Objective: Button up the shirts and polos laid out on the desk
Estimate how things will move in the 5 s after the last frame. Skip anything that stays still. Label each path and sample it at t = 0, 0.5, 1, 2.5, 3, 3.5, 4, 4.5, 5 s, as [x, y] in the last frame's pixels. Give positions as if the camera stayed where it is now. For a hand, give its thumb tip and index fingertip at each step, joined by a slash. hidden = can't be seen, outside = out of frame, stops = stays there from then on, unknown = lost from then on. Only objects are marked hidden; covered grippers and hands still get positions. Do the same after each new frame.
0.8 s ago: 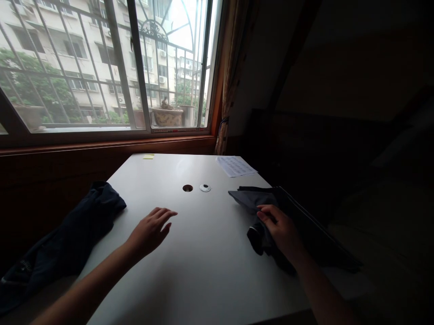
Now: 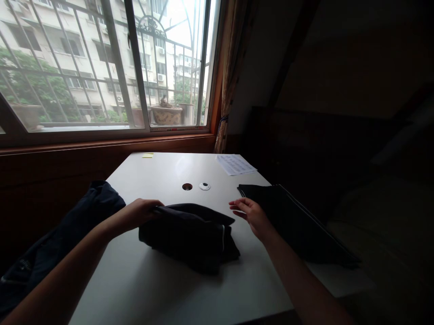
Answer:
dark gray polo shirt with white trim: [189, 235] [185, 234] [181, 230] [181, 224] [183, 231] [185, 238] [186, 238] [190, 243] [193, 252]
left hand: [162, 213]/[166, 209] [184, 230]/[186, 223] [207, 258]/[205, 239] unknown
right hand: [236, 200]/[234, 204] [215, 229]/[212, 212] [212, 214]/[212, 215] [224, 210]/[221, 213] unknown

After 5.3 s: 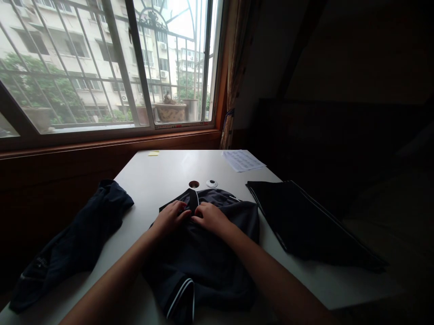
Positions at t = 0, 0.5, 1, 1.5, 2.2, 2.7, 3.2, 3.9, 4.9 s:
left hand: [189, 211]/[188, 210] [179, 227]/[184, 218] [184, 229]/[190, 225] [181, 221]/[185, 219] [186, 223]/[188, 224] [188, 226]/[189, 227] [186, 224]/[187, 225] [188, 224]/[189, 224] [180, 225]/[183, 212]
right hand: [193, 219]/[197, 216] [191, 230]/[191, 228] [195, 219]/[192, 222] [195, 224]/[193, 223] [195, 217]/[193, 219] [194, 218]/[193, 221] [192, 227]/[191, 224] [194, 224]/[192, 225] [197, 218]/[197, 219]

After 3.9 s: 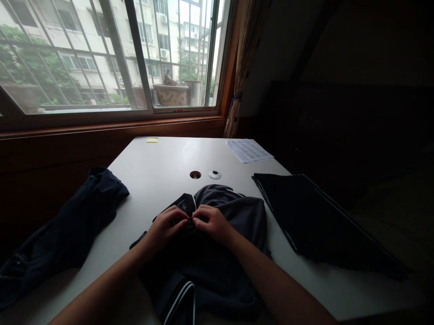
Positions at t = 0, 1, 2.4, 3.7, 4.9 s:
left hand: [188, 221]/[189, 221] [178, 222]/[182, 207] [179, 214]/[185, 221] [162, 207]/[162, 208] [183, 225]/[188, 211]
right hand: [195, 220]/[192, 221] [198, 214]/[198, 216] [198, 223]/[185, 218] [208, 210]/[201, 206] [197, 218]/[190, 217]

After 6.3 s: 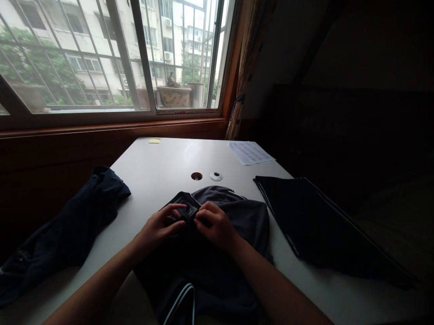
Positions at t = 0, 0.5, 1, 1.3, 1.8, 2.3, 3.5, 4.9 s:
left hand: [183, 223]/[186, 208] [182, 222]/[187, 218] [181, 221]/[186, 216] [182, 222]/[186, 217] [183, 224]/[188, 219] [184, 227]/[189, 221] [179, 213]/[185, 205] [185, 218]/[189, 219]
right hand: [197, 220]/[196, 222] [203, 215]/[204, 217] [206, 210]/[208, 214] [205, 212]/[206, 214] [201, 216]/[201, 205] [200, 217]/[199, 202] [203, 217]/[199, 208] [204, 221]/[192, 211]

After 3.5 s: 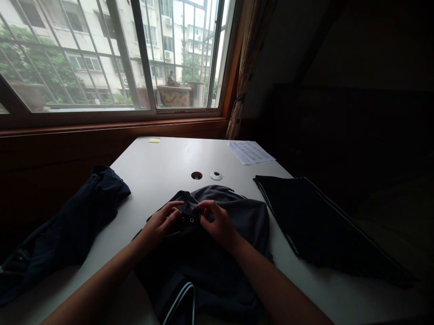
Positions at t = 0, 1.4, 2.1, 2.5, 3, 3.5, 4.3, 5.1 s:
left hand: [179, 212]/[184, 204] [184, 217]/[189, 218] [176, 208]/[181, 208] [183, 219]/[184, 208] [184, 218]/[185, 211] [181, 213]/[181, 207] [182, 216]/[182, 209] [184, 219]/[186, 218]
right hand: [203, 216]/[199, 207] [204, 220]/[191, 210] [196, 226]/[191, 212] [198, 222]/[194, 212] [195, 223]/[192, 219] [198, 215]/[194, 211] [193, 221]/[192, 219] [194, 220]/[191, 220]

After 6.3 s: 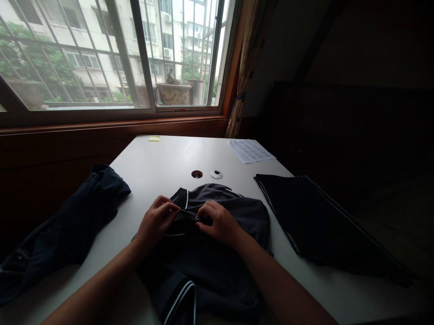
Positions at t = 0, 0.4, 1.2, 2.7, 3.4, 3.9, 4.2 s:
left hand: [178, 211]/[180, 211] [179, 211]/[180, 211] [179, 211]/[180, 211] [181, 226]/[190, 226] [179, 227]/[186, 229] [181, 227]/[188, 228] [185, 223]/[188, 226]
right hand: [200, 223]/[200, 218] [198, 227]/[199, 219] [198, 222]/[199, 220] [207, 206]/[208, 210] [212, 201]/[212, 204] [205, 208]/[206, 209] [202, 216]/[201, 213]

